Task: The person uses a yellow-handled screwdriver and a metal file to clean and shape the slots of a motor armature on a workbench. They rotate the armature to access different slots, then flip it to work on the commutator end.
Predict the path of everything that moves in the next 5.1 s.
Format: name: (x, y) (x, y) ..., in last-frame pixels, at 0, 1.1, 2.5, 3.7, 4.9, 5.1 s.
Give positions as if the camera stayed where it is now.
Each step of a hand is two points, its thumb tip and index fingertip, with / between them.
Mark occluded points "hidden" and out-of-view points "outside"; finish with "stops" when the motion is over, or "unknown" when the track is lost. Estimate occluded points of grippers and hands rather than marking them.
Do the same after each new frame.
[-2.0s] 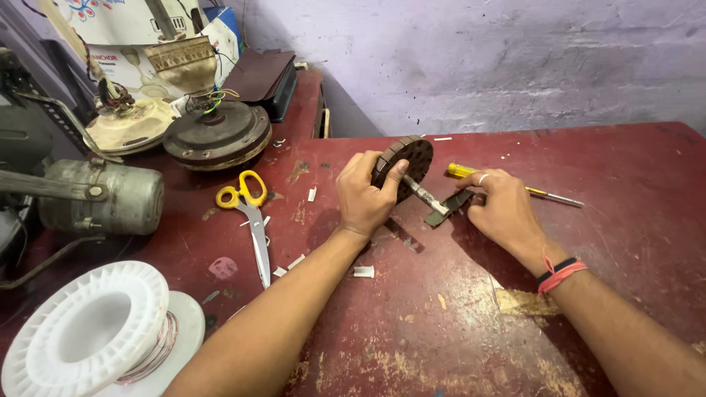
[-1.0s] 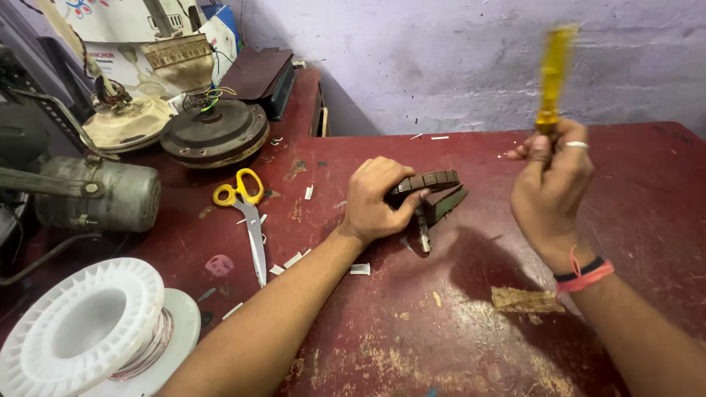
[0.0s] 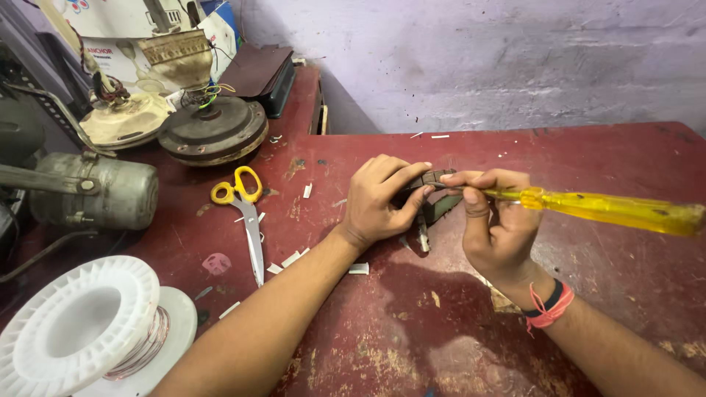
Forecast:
yellow-handled screwdriver: (552, 201) (560, 192) (558, 211) (550, 221) (517, 265) (506, 273)
right hand: (470, 188)/(481, 181) (478, 180)/(486, 177) (485, 189)/(487, 182) (477, 192)/(478, 185) (457, 195)/(463, 194) (452, 200)/(459, 200)

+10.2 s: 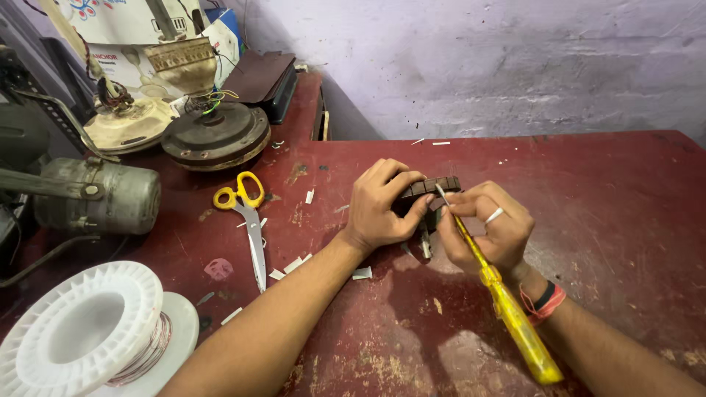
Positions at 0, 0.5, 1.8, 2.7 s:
yellow-handled screwdriver: (495, 283) (492, 285) (489, 282) (534, 224)
right hand: (448, 203)/(459, 207) (447, 204)/(456, 207) (442, 201)/(453, 207) (455, 179)/(457, 166)

